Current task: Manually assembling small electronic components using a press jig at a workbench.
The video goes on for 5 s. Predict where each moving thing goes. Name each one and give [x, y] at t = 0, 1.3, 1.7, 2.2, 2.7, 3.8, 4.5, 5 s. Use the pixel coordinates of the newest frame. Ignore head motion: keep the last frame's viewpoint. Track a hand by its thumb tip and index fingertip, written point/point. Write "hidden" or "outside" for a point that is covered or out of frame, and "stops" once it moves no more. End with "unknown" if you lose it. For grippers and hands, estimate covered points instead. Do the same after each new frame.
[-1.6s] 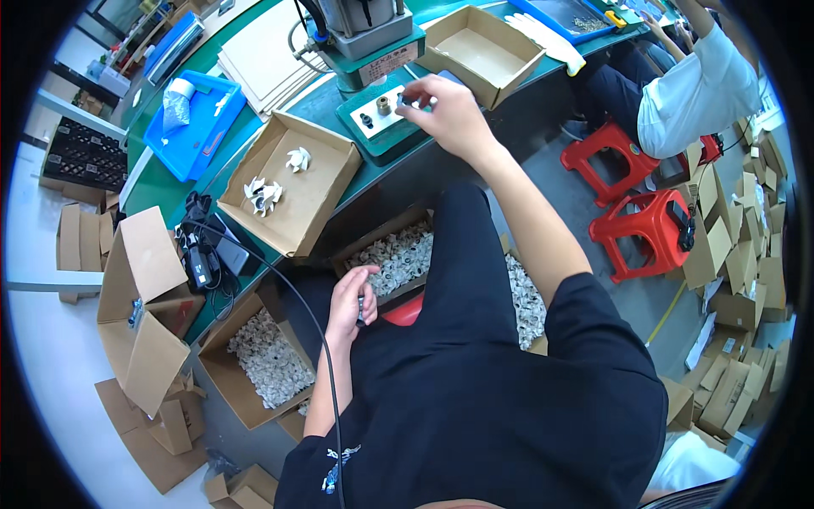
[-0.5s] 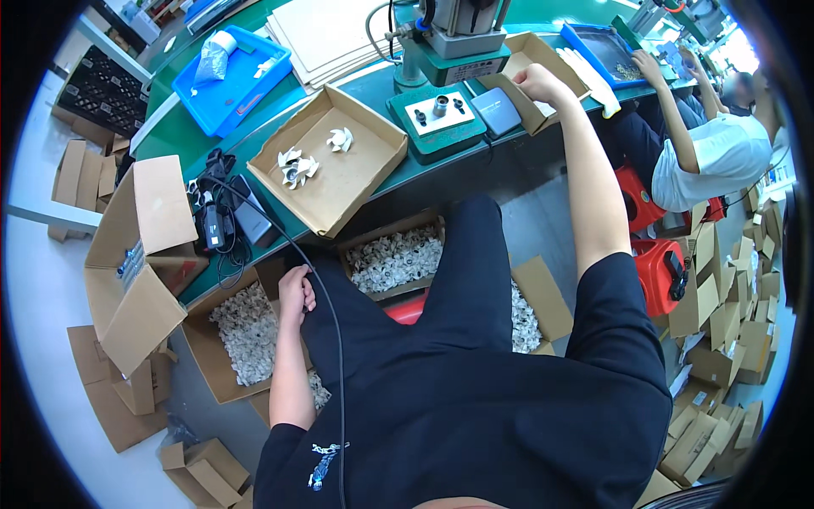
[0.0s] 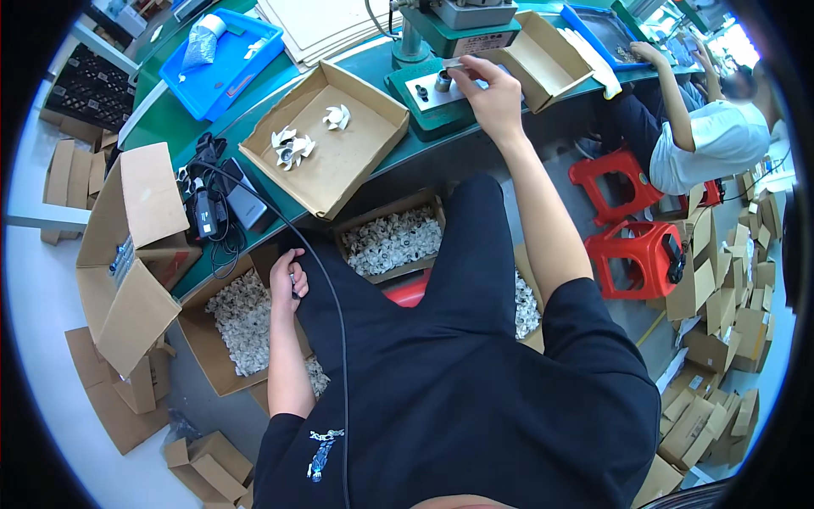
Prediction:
white plastic impeller: [452, 64] [446, 78] [437, 90] [325, 192] stops
white plastic impeller: hidden hidden hidden hidden hidden [491, 46] [449, 67] [448, 74]
small metal sleeve: hidden hidden hidden [389, 280] [413, 192] [445, 86] stops
small metal sleeve: [295, 293] [289, 292] [355, 295] [387, 294] [384, 294] [305, 282] stops
left hand: [290, 251]/[302, 253] [280, 255]/[292, 254] [327, 249]/[358, 249] [355, 229]/[407, 223] [363, 236]/[400, 246] [296, 246]/[308, 246] stops
right hand: [459, 76]/[462, 64] [462, 57]/[460, 49] [426, 100]/[438, 76] [400, 272]/[394, 264] [423, 196]/[423, 192] [487, 48]/[495, 49] [451, 81]/[452, 72] [455, 85]/[452, 73]

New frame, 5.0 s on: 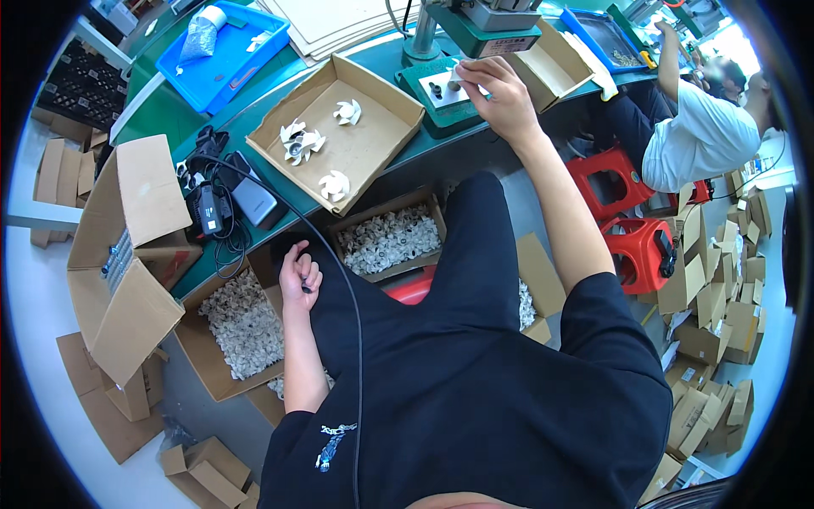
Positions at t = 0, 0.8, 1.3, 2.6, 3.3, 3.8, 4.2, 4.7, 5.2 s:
white plastic impeller: [457, 71] [455, 77] [419, 100] [343, 162] stops
small metal sleeve: hidden hidden hidden [389, 259] [398, 241] [454, 89] [453, 87] stops
small metal sleeve: [307, 286] [308, 277] [312, 277] [384, 270] [387, 284] [399, 290] [389, 260] [405, 258] [383, 262]
left hand: [293, 246]/[307, 241] [297, 240]/[310, 236] [302, 240]/[314, 237] [360, 215]/[392, 208] [376, 238]/[400, 240] [394, 282]/[405, 274] [381, 256]/[396, 250] [389, 252]/[400, 242] [373, 259]/[380, 248]
right hand: [463, 82]/[461, 70] [476, 65]/[470, 51] [431, 107]/[445, 76] [399, 238]/[397, 230] [406, 240]/[408, 235] [457, 72]/[460, 65] [474, 63]/[477, 57] [546, 79]/[542, 76] [531, 63]/[535, 62]

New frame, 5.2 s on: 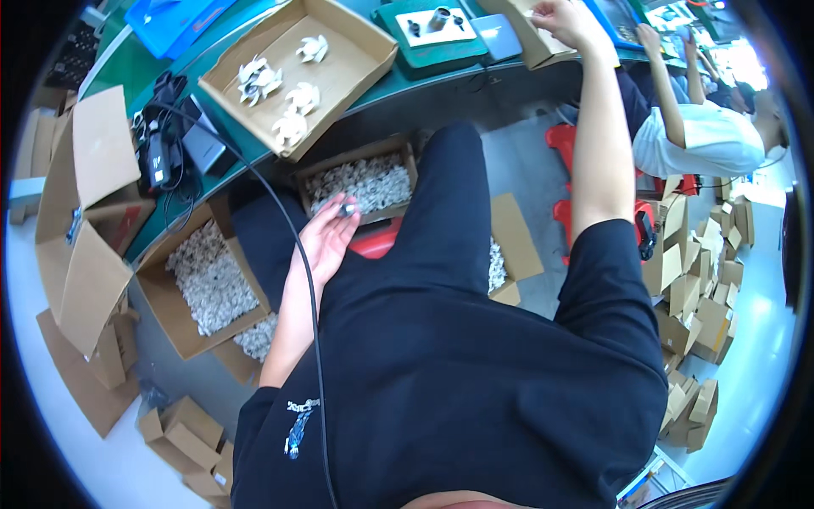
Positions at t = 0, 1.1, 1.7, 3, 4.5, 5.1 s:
white plastic impeller: [532, 15] [447, 9] [443, 13] [443, 13] hidden hidden
small metal sleeve: [347, 210] [337, 202] [346, 209] [348, 206] [363, 258] [361, 249]
left hand: [337, 206]/[345, 195] [326, 198]/[332, 192] [331, 207]/[340, 199] [335, 210]/[339, 191] [358, 231]/[370, 234] [357, 222]/[371, 226]
right hand: [535, 18]/[540, 18] [462, 22]/[455, 11] outside [413, 277]/[376, 188] unknown

